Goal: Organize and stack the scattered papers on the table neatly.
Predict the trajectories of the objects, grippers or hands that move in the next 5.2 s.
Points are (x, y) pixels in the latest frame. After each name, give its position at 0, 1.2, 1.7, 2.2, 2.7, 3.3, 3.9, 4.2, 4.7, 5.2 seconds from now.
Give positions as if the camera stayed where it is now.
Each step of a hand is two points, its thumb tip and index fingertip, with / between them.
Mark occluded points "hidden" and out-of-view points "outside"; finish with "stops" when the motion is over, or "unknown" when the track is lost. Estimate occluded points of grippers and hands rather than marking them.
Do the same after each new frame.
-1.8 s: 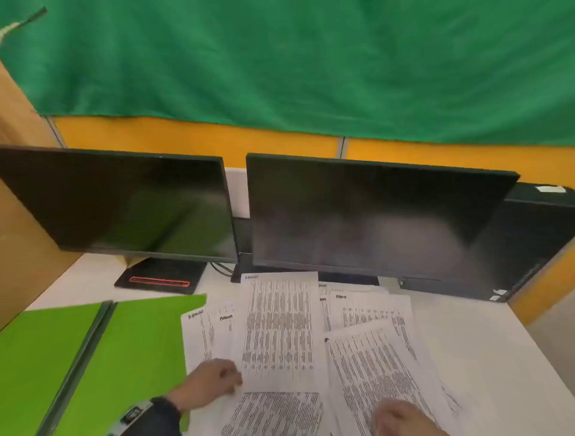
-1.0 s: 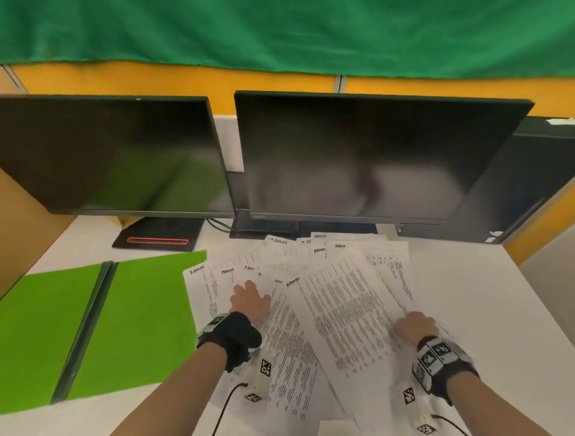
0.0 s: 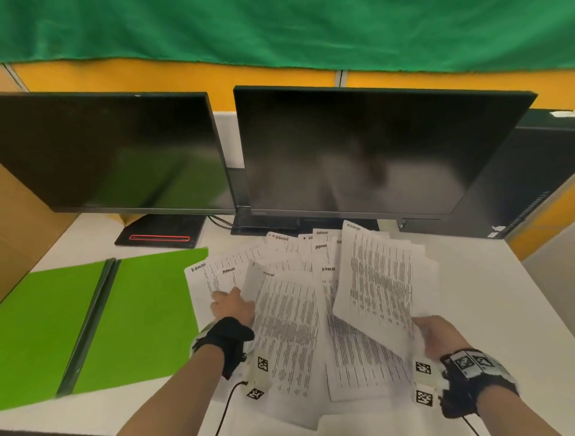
stack of printed white papers: (319, 319) (310, 314) (309, 289) (338, 309) (333, 295) (278, 306) (279, 297) (286, 319) (292, 314) (299, 317)
left hand: (246, 304)/(239, 300) (261, 305)/(259, 284) (266, 270)/(261, 251) (335, 281)/(309, 277) (302, 264)/(298, 252) (222, 301)/(209, 301) (236, 290)/(227, 274) (217, 314)/(207, 294) (221, 315)/(209, 298) (229, 311)/(221, 293)
right hand: (406, 323)/(402, 327) (370, 304)/(365, 301) (399, 316)/(429, 299) (401, 308)/(413, 304) (413, 270)/(407, 279) (284, 306)/(303, 297) (296, 284)/(298, 289) (367, 317)/(404, 300) (370, 294)/(371, 280) (329, 312)/(344, 298)

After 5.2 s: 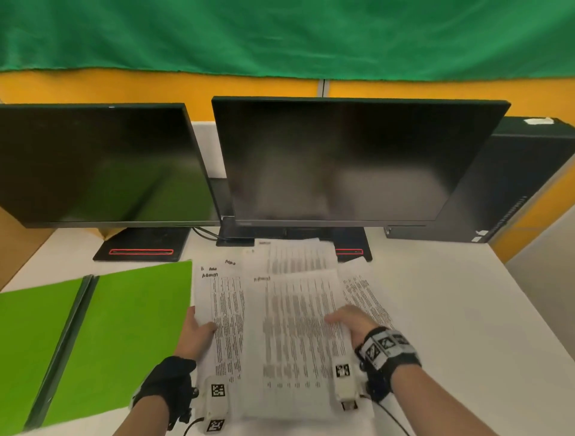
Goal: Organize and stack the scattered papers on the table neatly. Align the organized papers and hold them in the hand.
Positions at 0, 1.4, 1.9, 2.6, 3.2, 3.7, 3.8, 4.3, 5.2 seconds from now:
stack of printed white papers: (287, 331) (264, 330) (294, 331) (300, 332) (318, 328) (325, 326) (325, 332) (310, 255) (291, 247)
left hand: (214, 328)/(205, 308) (211, 320)/(205, 300) (253, 306)/(249, 291) (224, 303)/(206, 300) (253, 285)/(250, 286) (278, 289)/(277, 282) (278, 295)/(258, 280) (270, 252)/(268, 237) (261, 252)/(246, 239)
right hand: (317, 324)/(333, 308) (375, 328)/(407, 313) (351, 316)/(347, 323) (364, 321)/(364, 314) (363, 323)/(370, 314) (363, 326)/(366, 313) (364, 325)/(358, 307) (344, 269)/(339, 249) (326, 246)/(335, 226)

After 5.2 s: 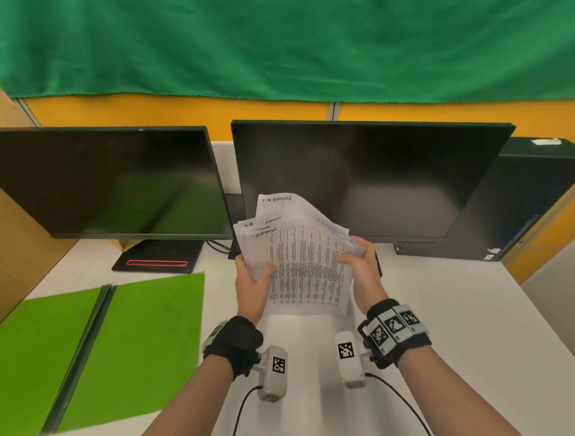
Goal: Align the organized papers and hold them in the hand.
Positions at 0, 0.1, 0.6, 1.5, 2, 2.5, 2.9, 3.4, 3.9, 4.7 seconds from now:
stack of printed white papers: (301, 261) (307, 263) (303, 256) (311, 258) (307, 274) (309, 275) (310, 276) (310, 274) (317, 257) (306, 258)
left hand: (272, 265)/(258, 252) (275, 269)/(262, 255) (263, 260)/(261, 248) (259, 252)/(258, 240) (256, 251)/(252, 253) (260, 236)/(255, 248) (251, 236)/(256, 232) (299, 241)/(286, 245) (306, 247)/(317, 232) (277, 267)/(264, 252)
right hand: (336, 260)/(344, 241) (334, 261)/(341, 240) (351, 250)/(366, 229) (358, 266)/(356, 256) (356, 267)/(363, 259) (360, 265)/(359, 231) (369, 273)/(360, 242) (367, 264)/(354, 251) (368, 276)/(408, 256) (328, 259)/(339, 246)

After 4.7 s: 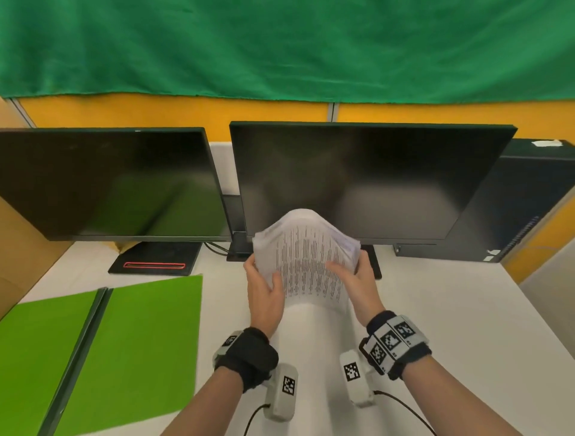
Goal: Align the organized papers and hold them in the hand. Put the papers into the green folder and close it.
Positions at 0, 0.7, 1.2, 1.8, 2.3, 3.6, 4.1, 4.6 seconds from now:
stack of printed white papers: (305, 261) (306, 259) (311, 257) (314, 261) (309, 259) (388, 333) (327, 341) (309, 342)
green folder: (79, 357) (79, 357) (79, 357) (79, 357) (79, 357) (238, 354) (247, 355) (249, 353)
left hand: (276, 270)/(263, 254) (272, 264)/(261, 252) (283, 229)/(271, 227) (276, 207)/(267, 212) (275, 265)/(269, 253) (307, 315)/(300, 330) (280, 336)/(274, 323) (175, 351)/(131, 363)
right hand: (328, 261)/(339, 248) (335, 243)/(339, 212) (338, 236)/(341, 229) (342, 249)/(341, 237) (336, 276)/(339, 259) (424, 344)/(419, 331) (360, 340)/(355, 333) (340, 338)/(336, 330)

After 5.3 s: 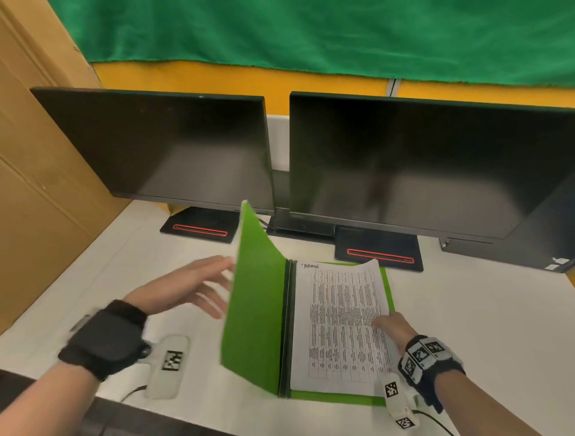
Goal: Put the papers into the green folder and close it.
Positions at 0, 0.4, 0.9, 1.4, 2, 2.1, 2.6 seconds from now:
green folder: (287, 324) (358, 329) (350, 329) (423, 364) (526, 352) (527, 342) (524, 321)
left hand: (231, 265)/(238, 279) (317, 335)/(316, 302) (306, 358)/(308, 307) (346, 390)/(365, 335) (435, 379)/(441, 324) (440, 370)/(441, 318) (435, 323)/(433, 310)
right hand: (374, 329)/(374, 322) (404, 314)/(392, 315) (389, 337)/(389, 304) (427, 363)/(457, 354) (456, 378)/(482, 368) (458, 370)/(487, 356) (458, 352)/(486, 339)

